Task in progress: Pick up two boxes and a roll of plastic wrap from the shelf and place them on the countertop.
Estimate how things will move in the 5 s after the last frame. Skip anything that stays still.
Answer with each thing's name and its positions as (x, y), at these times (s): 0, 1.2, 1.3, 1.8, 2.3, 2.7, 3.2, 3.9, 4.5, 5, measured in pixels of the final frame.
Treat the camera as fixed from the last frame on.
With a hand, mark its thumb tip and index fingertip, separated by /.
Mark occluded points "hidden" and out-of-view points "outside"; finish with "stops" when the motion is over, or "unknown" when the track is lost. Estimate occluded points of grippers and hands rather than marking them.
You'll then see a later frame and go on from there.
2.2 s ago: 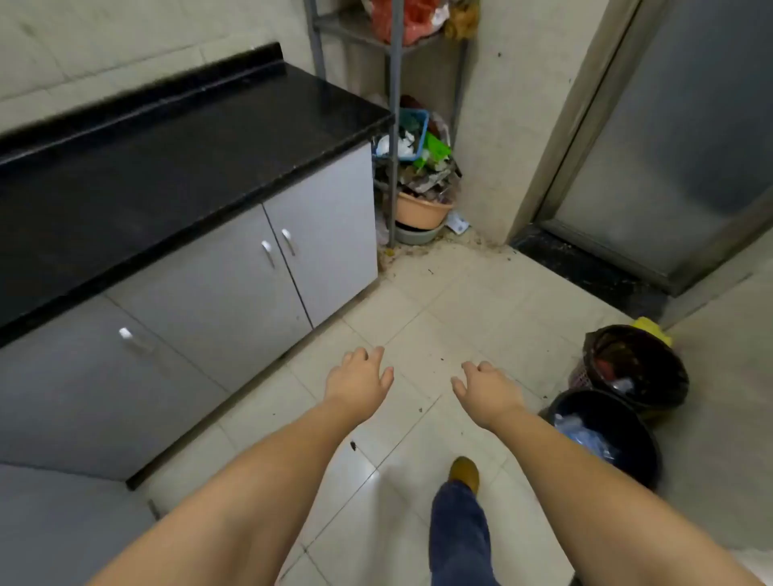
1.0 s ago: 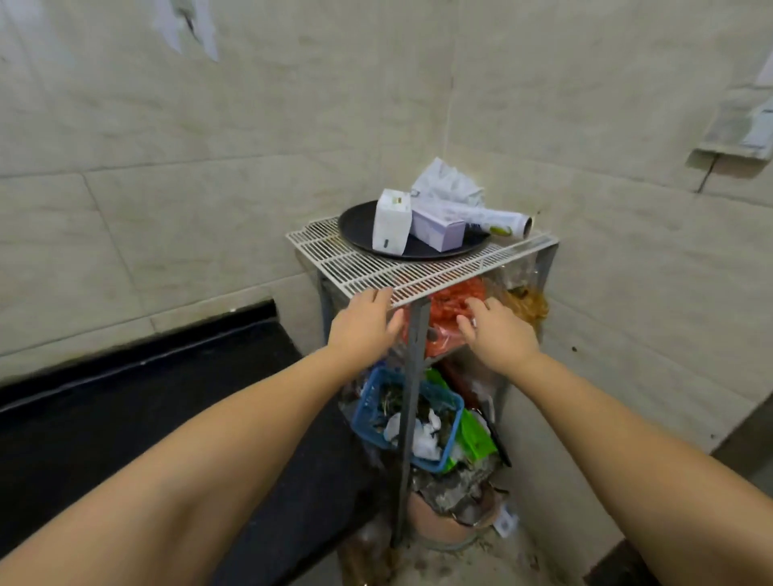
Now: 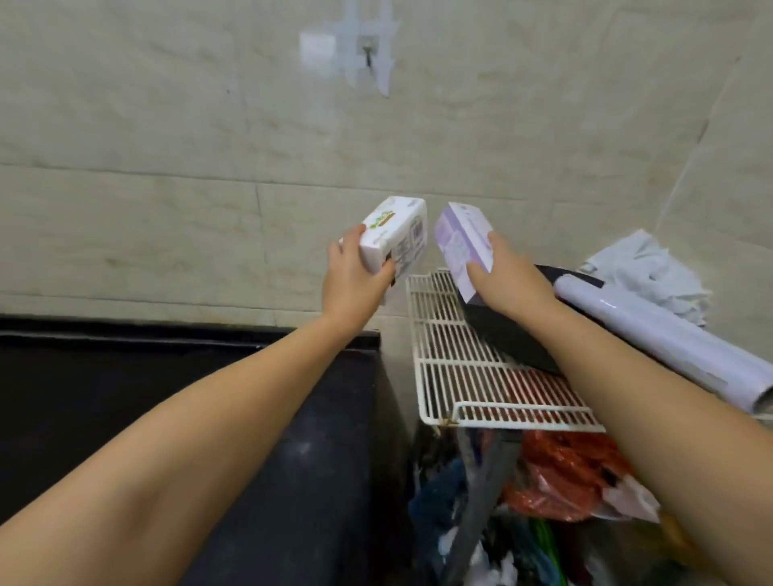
white box-shaped tissue pack: (395, 234) (66, 476) (66, 476) (66, 476) (66, 476) (66, 476) (66, 476) (66, 476) (66, 476) hidden
purple cardboard box: (464, 245) (247, 507) (247, 507) (247, 507) (247, 507) (247, 507) (252, 494) (114, 455) outside outside
thick white plastic wrap roll: (664, 342) (664, 342) (664, 342) (653, 326) (639, 309) (515, 257) (302, 354) (210, 402) outside outside
printed paper wrapper sleeve: (670, 342) (670, 342) (670, 342) (661, 327) (635, 306) (515, 257) (301, 354) (209, 402) outside outside
left hand: (391, 259)/(364, 223) (293, 346)/(283, 317) (370, 324)/(370, 297) (573, 351)/(558, 338) (571, 350)/(558, 336) (435, 315)/(431, 310) (255, 443)/(223, 439) (134, 458)/(87, 424) outside outside
right hand: (472, 260)/(489, 233) (368, 318)/(375, 296) (442, 287)/(442, 272) (609, 343)/(612, 291) (625, 327)/(649, 319) (484, 253)/(498, 256) (281, 349)/(303, 346) (184, 405)/(213, 393) outside outside

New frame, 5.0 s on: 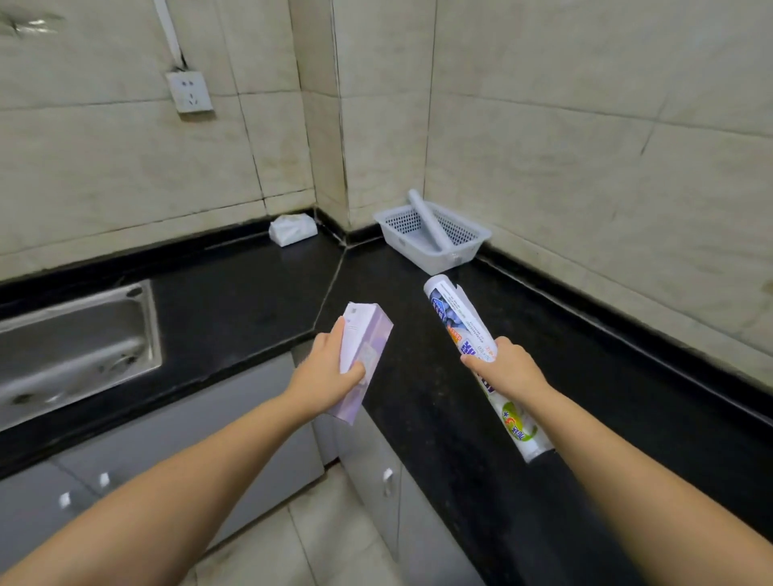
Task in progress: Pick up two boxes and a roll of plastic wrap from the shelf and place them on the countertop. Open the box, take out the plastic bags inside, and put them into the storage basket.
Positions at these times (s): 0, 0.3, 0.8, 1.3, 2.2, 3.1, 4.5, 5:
purple cardboard box: (361, 356) (376, 314) (396, 286) (398, 290) (411, 216) (416, 205) (413, 202) (372, 285)
thick white plastic wrap roll: (486, 365) (474, 344) (466, 348) (463, 358) (468, 370) stops
printed paper wrapper sleeve: (486, 365) (474, 343) (466, 348) (464, 359) (475, 375) stops
left hand: (360, 359)/(346, 311) (374, 318)/(366, 281) (390, 297)/(407, 272) (402, 299)/(412, 280) (430, 239)/(446, 218) (423, 229)/(435, 193) (415, 218)/(433, 188) (381, 289)/(395, 272)
right hand: (461, 354)/(488, 353) (453, 325)/(478, 329) (442, 316)/(469, 327) (436, 317)/(471, 321) (431, 221)/(441, 211) (435, 205)/(434, 198) (427, 222)/(434, 222) (441, 227)/(438, 234)

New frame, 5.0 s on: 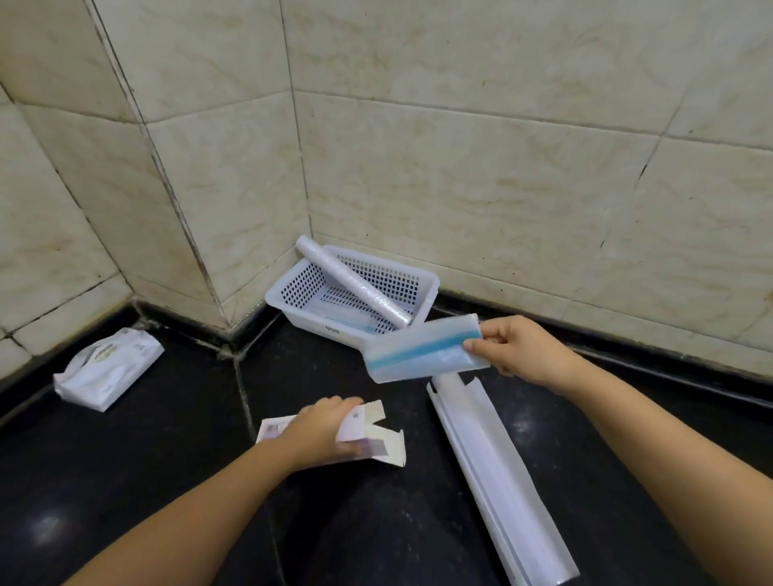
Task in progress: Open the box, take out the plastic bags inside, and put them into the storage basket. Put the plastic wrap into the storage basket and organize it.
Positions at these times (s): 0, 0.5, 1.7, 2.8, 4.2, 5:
purple cardboard box: (338, 435) (337, 452) stops
thick white plastic wrap roll: (495, 477) (495, 477) (495, 477) (475, 300) (341, 290) (341, 290)
folded plastic bags with blue stripe: (422, 348) (380, 338) (332, 313) stops
thin shiny cling film roll: (353, 282) (353, 282) (334, 268) (354, 275) stops
left hand: (372, 449)/(364, 397) (352, 322)/(349, 309) (305, 313)/(305, 318) (377, 331)/(372, 323) (521, 331)/(509, 323) outside
right hand: (464, 343)/(459, 353) (412, 351)/(410, 349) (359, 290)/(361, 279) (452, 291)/(462, 260) (596, 362)/(616, 340) outside

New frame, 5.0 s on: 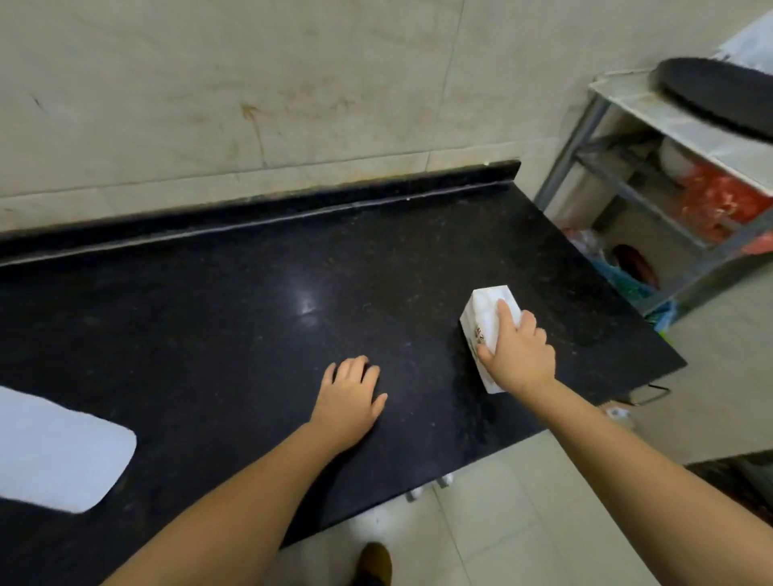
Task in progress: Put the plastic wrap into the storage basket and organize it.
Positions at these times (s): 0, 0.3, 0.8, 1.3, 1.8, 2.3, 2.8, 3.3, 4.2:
white box-shaped tissue pack: (488, 329) (470, 322) (91, 408) outside outside outside outside outside outside
left hand: (383, 394)/(375, 369) (381, 398)/(374, 370) (30, 506)/(41, 473) outside outside outside outside outside outside
right hand: (477, 344)/(504, 302) (468, 320)/(496, 282) (131, 372)/(155, 299) outside outside outside outside outside outside

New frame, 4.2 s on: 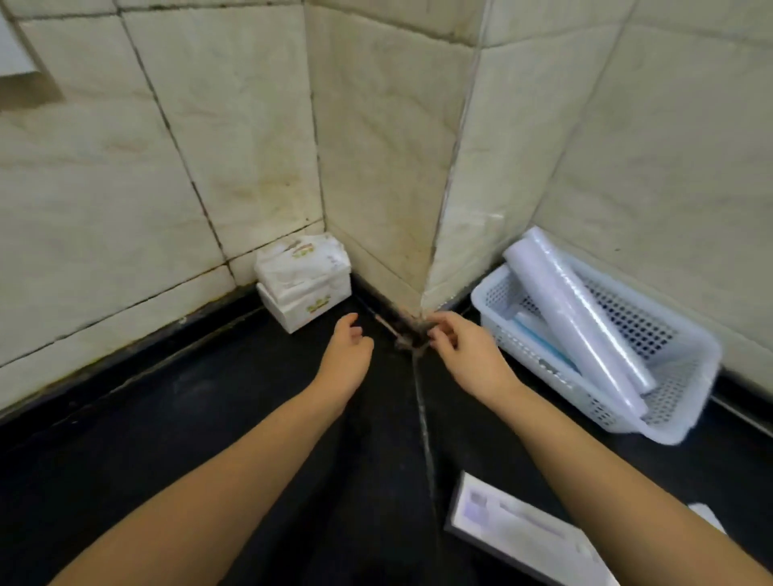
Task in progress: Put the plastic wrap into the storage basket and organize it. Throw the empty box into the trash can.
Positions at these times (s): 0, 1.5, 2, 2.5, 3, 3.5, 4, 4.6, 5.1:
purple cardboard box: (525, 534) (525, 534) (525, 534) (525, 534) (525, 534) (525, 534) (525, 534) (525, 534) (538, 548)
thick white plastic wrap roll: (575, 329) (575, 329) (575, 329) (575, 329) (575, 329) (577, 292) (611, 268) (617, 292) (617, 303)
printed paper wrapper sleeve: (707, 517) (707, 517) (707, 517) (707, 517) (707, 517) (707, 517) (707, 517) (707, 517) outside
folded plastic bags with blue stripe: (542, 338) (554, 346) (640, 315) (573, 302) (559, 347) (567, 347) (570, 353) stops
thin shiny cling film roll: (594, 312) (594, 312) (594, 312) (594, 312) (594, 312) (594, 312) (573, 309) (587, 304) (590, 314)
left hand: (367, 337)/(357, 310) (517, 332)/(535, 315) (544, 345)/(548, 343) (539, 357)/(535, 356) (525, 333)/(552, 326) (549, 321)/(559, 326) (567, 305)/(594, 291) (584, 334)/(615, 308) (587, 543)/(588, 495)
right hand: (434, 331)/(425, 319) (557, 368)/(559, 360) (646, 337)/(639, 322) (586, 326)/(576, 304) (570, 363)/(553, 355) (590, 326)/(600, 303) (622, 297)/(629, 272) (680, 328)/(674, 309) outside/(746, 567)

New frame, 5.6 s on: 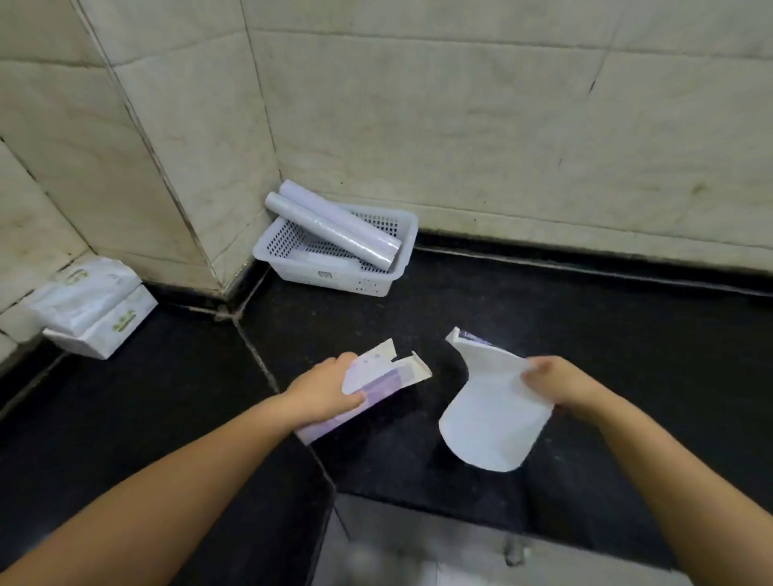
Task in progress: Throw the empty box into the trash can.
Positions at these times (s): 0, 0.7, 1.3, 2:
purple cardboard box: (366, 388) outside hidden hidden
printed paper wrapper sleeve: (495, 405) outside hidden hidden
left hand: (366, 395)/(357, 361) outside unknown

